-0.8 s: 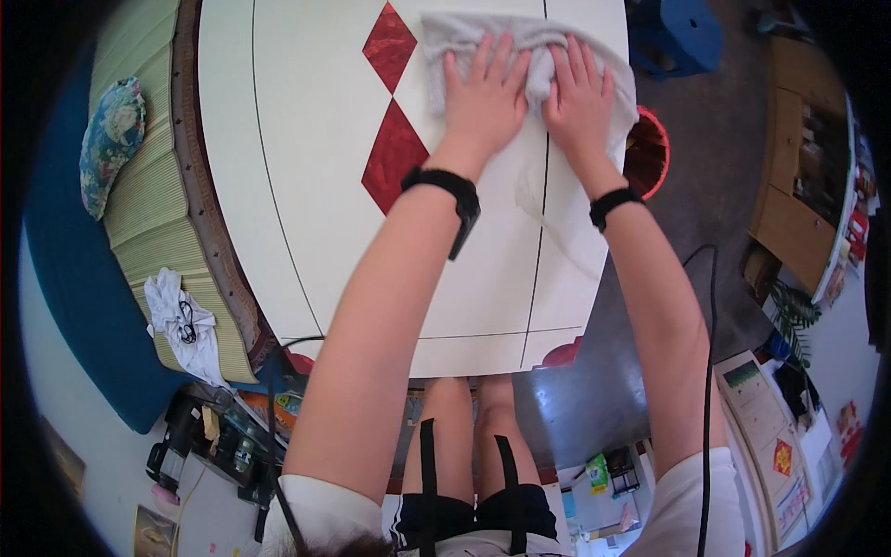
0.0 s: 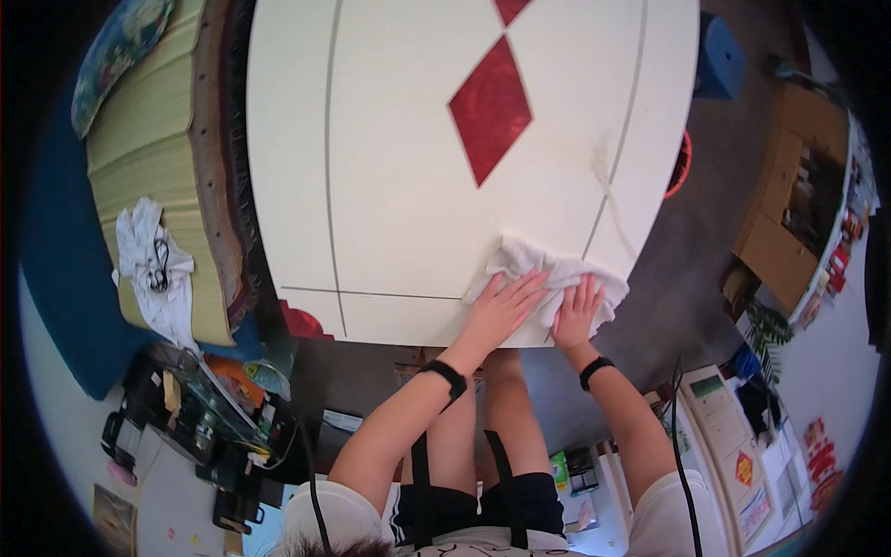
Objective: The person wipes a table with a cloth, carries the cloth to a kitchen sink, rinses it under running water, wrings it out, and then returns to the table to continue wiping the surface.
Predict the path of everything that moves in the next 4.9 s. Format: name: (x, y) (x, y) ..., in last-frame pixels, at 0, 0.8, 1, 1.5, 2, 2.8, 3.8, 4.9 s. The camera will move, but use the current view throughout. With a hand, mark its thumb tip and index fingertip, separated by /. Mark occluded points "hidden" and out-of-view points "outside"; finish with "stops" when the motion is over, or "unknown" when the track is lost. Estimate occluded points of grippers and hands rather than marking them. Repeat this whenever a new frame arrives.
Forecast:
white cleaning cloth: (550, 278) (347, 287) (353, 307) (504, 309) (548, 301) (599, 236) (651, 48) (635, 191)
left hand: (525, 309)/(541, 284) (325, 323)/(296, 302) (335, 333)/(315, 308) (491, 348)/(489, 315) (546, 331)/(561, 306) (440, 301)/(421, 272) (428, 169)/(325, 196) (399, 151)/(305, 180)
right hand: (560, 306)/(568, 283) (333, 322)/(311, 295) (367, 334)/(346, 309) (510, 339)/(511, 318) (572, 326)/(572, 307) (560, 286)/(580, 253) (617, 30)/(663, 33) (583, 214)/(627, 183)

